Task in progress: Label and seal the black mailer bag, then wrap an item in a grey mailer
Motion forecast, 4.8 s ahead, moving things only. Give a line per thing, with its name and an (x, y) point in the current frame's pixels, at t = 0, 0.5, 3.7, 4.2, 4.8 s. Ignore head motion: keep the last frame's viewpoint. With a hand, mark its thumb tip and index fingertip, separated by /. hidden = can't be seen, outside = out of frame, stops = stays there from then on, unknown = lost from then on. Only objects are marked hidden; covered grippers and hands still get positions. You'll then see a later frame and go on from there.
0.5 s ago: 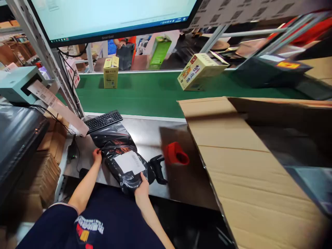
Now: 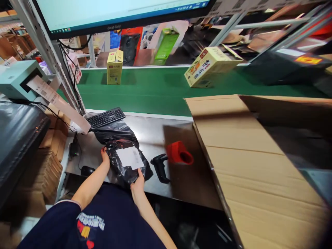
dark grey poly mailer: (115, 137) (117, 137) (129, 158) (132, 165) (140, 129)
black plastic-wrapped item with white label: (127, 163) (132, 160) (129, 179) hidden hidden
left hand: (105, 148)/(106, 147) (111, 143)/(114, 143) (109, 161)/(104, 165) (103, 151)/(99, 156) (105, 129)/(102, 131)
right hand: (137, 168)/(134, 168) (117, 166)/(120, 147) (150, 181)/(152, 184) (166, 169)/(169, 165) (179, 150)/(181, 148)

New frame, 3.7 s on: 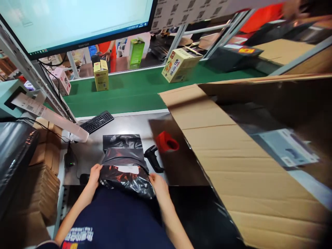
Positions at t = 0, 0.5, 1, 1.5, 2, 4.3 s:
dark grey poly mailer: (123, 156) (126, 162) (127, 128) (122, 145) (122, 147) (120, 148)
left hand: (104, 163)/(100, 169) (97, 154)/(94, 159) (95, 132)/(92, 134) (107, 162)/(106, 163) (107, 165)/(104, 165) (96, 164)/(99, 157)
right hand: (146, 174)/(148, 177) (153, 158)/(156, 154) (161, 138)/(163, 137) (134, 171)/(132, 165) (127, 179)/(123, 172) unknown

